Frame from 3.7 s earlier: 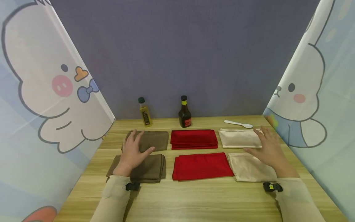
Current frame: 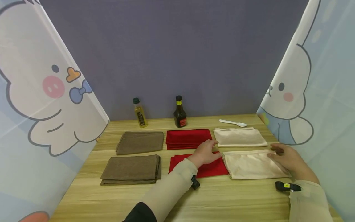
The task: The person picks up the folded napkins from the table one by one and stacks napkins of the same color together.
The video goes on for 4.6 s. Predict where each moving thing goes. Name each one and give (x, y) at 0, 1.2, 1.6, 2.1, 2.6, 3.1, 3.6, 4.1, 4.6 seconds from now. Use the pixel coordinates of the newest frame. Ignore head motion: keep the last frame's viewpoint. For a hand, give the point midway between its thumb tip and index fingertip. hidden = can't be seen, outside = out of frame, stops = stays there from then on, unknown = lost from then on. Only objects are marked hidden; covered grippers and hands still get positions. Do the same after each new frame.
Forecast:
folded cream satin napkin: (254, 165) (254, 165) (253, 164) (254, 164) (256, 162) (256, 158) (256, 157) (255, 155) (254, 153)
left hand: (222, 151) (228, 159) (230, 160) (230, 161) (233, 156) (235, 151) (235, 153) (234, 154) (237, 153)
right hand: (273, 152) (269, 153) (268, 154) (269, 157) (271, 153) (274, 145) (278, 148) (277, 147) (277, 144)

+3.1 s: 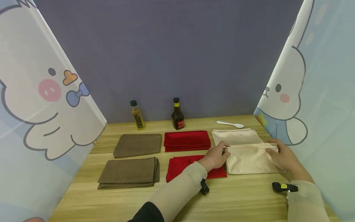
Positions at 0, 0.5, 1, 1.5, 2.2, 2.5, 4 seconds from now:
folded cream satin napkin: (253, 159) (253, 159) (252, 156) (252, 155) (249, 149) (246, 145) (238, 135)
left hand: (233, 152) (233, 155) (232, 155) (235, 154) (231, 147) (228, 145) (219, 137)
right hand: (271, 146) (276, 149) (275, 147) (275, 145) (271, 142) (269, 140) (259, 129)

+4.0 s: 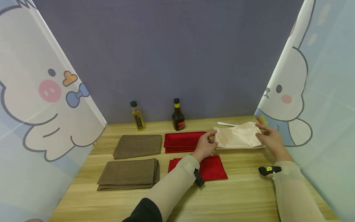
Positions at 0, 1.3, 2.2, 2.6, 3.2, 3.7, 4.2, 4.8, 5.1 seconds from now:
left hand: (220, 139) (221, 141) (225, 144) (224, 144) (223, 144) (221, 143) (219, 142) (212, 142) (207, 146)
right hand: (260, 130) (259, 130) (264, 133) (261, 135) (261, 135) (260, 135) (261, 135) (253, 135) (245, 136)

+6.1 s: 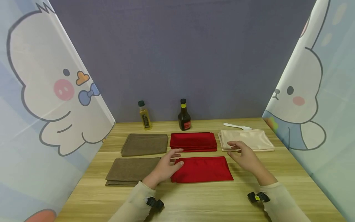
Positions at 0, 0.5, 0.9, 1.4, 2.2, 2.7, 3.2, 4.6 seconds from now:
left hand: (183, 159) (180, 160) (179, 162) (179, 164) (181, 171) (180, 171) (180, 172) (180, 167)
right hand: (230, 150) (228, 154) (227, 157) (225, 162) (224, 170) (223, 172) (224, 174) (225, 170)

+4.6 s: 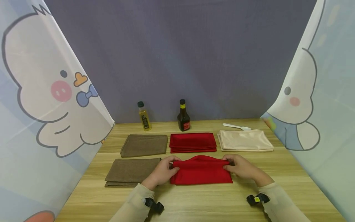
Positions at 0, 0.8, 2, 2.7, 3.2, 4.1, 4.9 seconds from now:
folded red satin napkin: (201, 170) (200, 163) (198, 154) (196, 143) (195, 136) stops
left hand: (180, 168) (176, 157) (175, 149) (172, 139) (171, 132) (170, 128) (172, 133)
right hand: (225, 171) (223, 157) (222, 148) (220, 135) (218, 130) (216, 125) (215, 130)

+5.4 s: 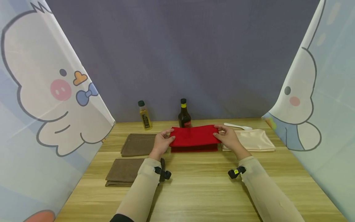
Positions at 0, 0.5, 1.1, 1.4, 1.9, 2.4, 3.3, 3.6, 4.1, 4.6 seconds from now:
left hand: (174, 134) (173, 136) (175, 137) (175, 137) (176, 139) (176, 139) (161, 137) (148, 145) (122, 152) (115, 158)
right hand: (215, 132) (213, 134) (213, 136) (213, 138) (211, 140) (210, 142) (191, 144) (181, 150) (169, 156) (163, 161)

